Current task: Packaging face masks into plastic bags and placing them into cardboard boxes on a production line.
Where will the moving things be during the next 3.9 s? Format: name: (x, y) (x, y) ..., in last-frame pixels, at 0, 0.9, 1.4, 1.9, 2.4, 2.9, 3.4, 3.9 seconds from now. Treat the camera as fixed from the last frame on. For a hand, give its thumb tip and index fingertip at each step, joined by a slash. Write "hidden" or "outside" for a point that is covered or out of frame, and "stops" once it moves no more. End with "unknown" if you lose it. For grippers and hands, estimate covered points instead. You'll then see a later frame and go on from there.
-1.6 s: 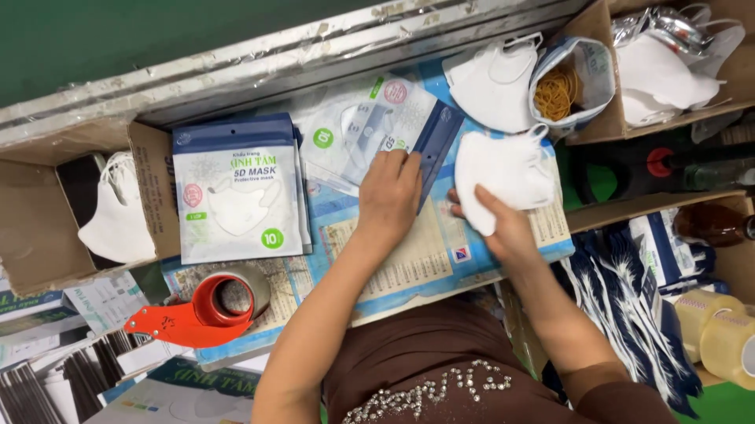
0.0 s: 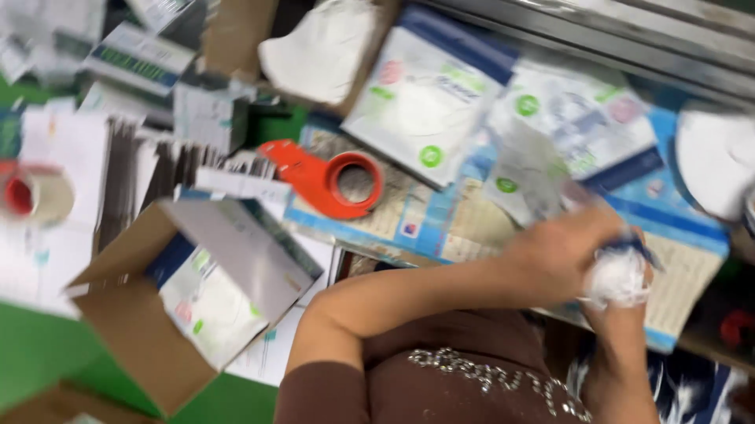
plastic mask bag with blue top: (554, 194) (575, 262) (555, 240) (532, 130) (448, 90) (414, 134) stops
printed white cardboard box of mask packs: (195, 294) (195, 294) (195, 294) (195, 294) (195, 294) (195, 294) (206, 304) (197, 325)
left hand: (605, 291)/(617, 249) (595, 270)/(596, 246) (592, 230)/(588, 208) (533, 117)/(495, 57) (441, 65)/(441, 55) (227, 175)/(194, 89) (153, 283)/(134, 287) (202, 319)/(126, 286)
right hand: (580, 272)/(600, 246) (631, 275)/(639, 245) unknown

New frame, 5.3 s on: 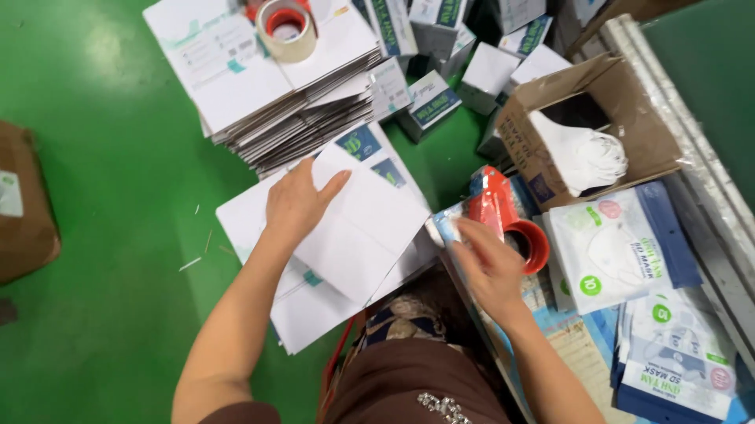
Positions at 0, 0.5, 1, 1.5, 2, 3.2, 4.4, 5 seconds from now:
printed white cardboard box of mask packs: (352, 224) (369, 254) (363, 260) (356, 252) (356, 252) (337, 228) (298, 139) hidden
red-orange tape dispenser: (505, 224) (490, 248) (368, 250) (368, 251) (366, 244) (416, 289) (482, 233) (475, 237)
left hand: (348, 176)/(314, 164) (362, 205)/(327, 190) (361, 216)/(353, 199) (310, 191)/(331, 206) (314, 177)/(319, 184) (319, 179)/(316, 184) (273, 165)/(289, 153) outside
right hand: (451, 249)/(454, 229) (488, 271)/(505, 254) (392, 276)/(390, 253) (396, 280)/(395, 248) (393, 281)/(400, 234) (438, 303)/(441, 266) (491, 311)/(516, 280) (713, 384)/outside

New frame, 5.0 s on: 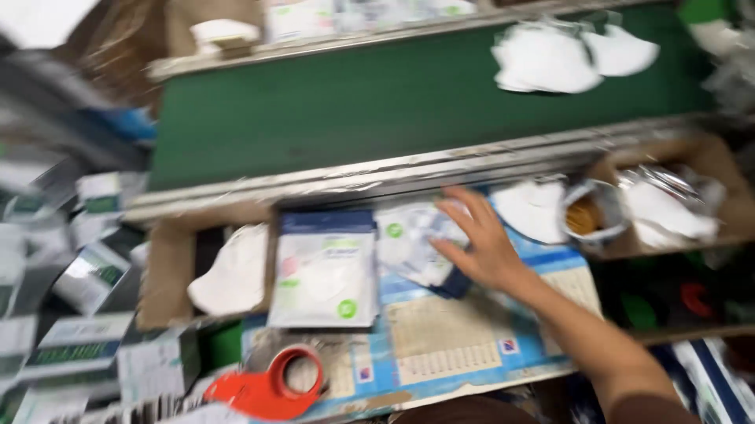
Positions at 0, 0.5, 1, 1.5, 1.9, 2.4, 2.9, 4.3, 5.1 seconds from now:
stack of white face masks: (545, 59) (545, 54) (444, 158) (440, 368) (454, 381) (468, 382) (536, 292) (497, 345) hidden
plastic mask bag with blue top: hidden (446, 252) (446, 252) (446, 252) (446, 252) (446, 252) (446, 252) (469, 327) (469, 358)
right hand: (436, 244)/(439, 204) (505, 90)/(535, 50) (483, 198)/(474, 178) (445, 383)/(433, 343) (465, 378)/(453, 338) (465, 382)/(457, 342) (518, 300)/(508, 292) (495, 360)/(484, 333) (481, 362)/(480, 352)

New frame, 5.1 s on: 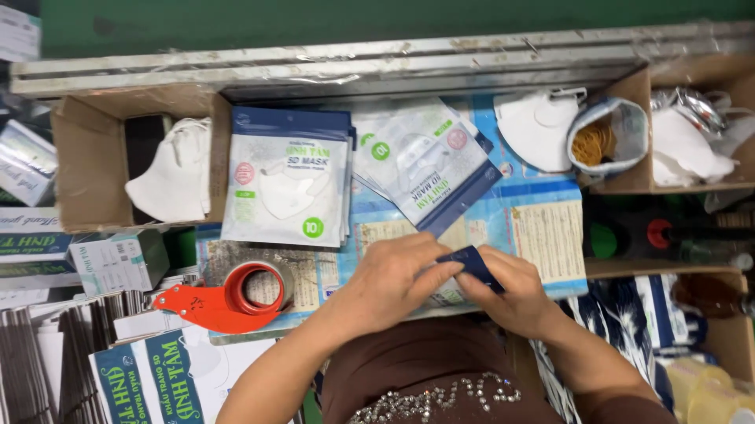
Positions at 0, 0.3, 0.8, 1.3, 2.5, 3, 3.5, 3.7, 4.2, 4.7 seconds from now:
plastic mask bag with blue top: (454, 273) (434, 258) (284, 187) (246, 187) (244, 217) stops
printed white 'Thank you' cardboard box: (177, 383) (177, 383) (177, 383) (177, 383) outside outside outside outside outside outside
left hand: (452, 269)/(450, 260) (417, 233)/(410, 228) (281, 176)/(178, 119) (300, 201)/(259, 168) outside outside outside outside outside outside
right hand: (463, 274)/(464, 264) (470, 283)/(474, 276) (351, 137)/(363, 158) (320, 279)/(283, 247) (265, 413)/(264, 387) outside/(47, 386) outside/(34, 411) (162, 422)/(75, 409) outside/(105, 421) outside

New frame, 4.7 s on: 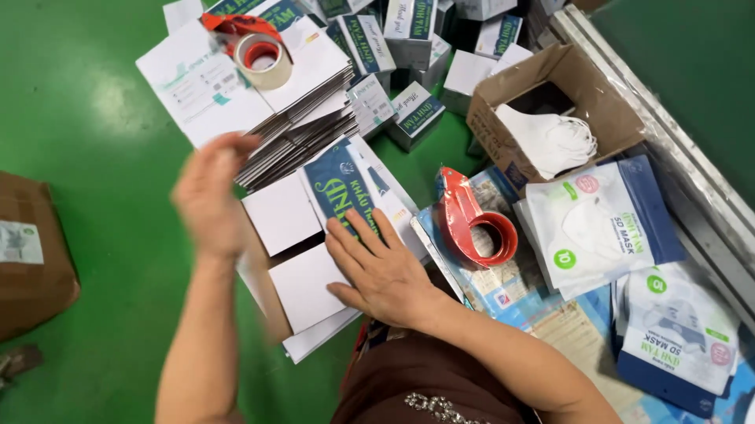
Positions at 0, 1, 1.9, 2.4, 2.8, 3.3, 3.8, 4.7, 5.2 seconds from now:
red-orange tape dispenser: (472, 224) (430, 186) (367, 207) (375, 198) (373, 204) (336, 217) (378, 212) (360, 194) (521, 313)
printed white 'Thank you' cardboard box: (313, 241) (336, 215) (348, 224) (348, 224) (348, 224) (348, 224) (348, 224) (347, 212) (336, 196)
left hand: (226, 152)/(240, 138) (319, 155)/(287, 170) (287, 149)/(304, 162) (280, 146)/(309, 161) (298, 163)/(311, 174) (255, 184)/(275, 190) (234, 128)/(235, 135) (309, 209)/(297, 163) (280, 187)/(281, 166)
right hand: (330, 285)/(330, 237) (477, 222)/(469, 196) (412, 240)/(405, 201) (419, 235)/(412, 199) (409, 237)/(406, 206) (379, 249)/(375, 215) (411, 242)/(407, 203) (372, 185)/(378, 163) (548, 318)/(540, 290)

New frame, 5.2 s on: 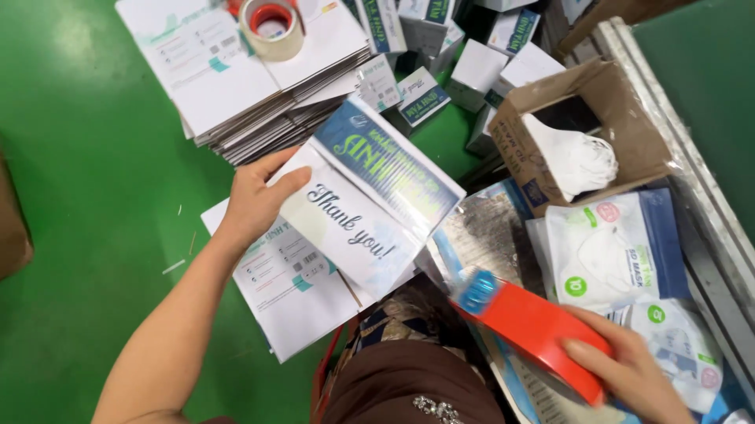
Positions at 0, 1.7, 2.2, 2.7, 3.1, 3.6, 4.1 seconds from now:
red-orange tape dispenser: (537, 333) (509, 234) stops
printed white 'Thank you' cardboard box: (366, 194) hidden hidden hidden (549, 252) stops
stack of white face masks: hidden outside outside outside (598, 420) outside outside

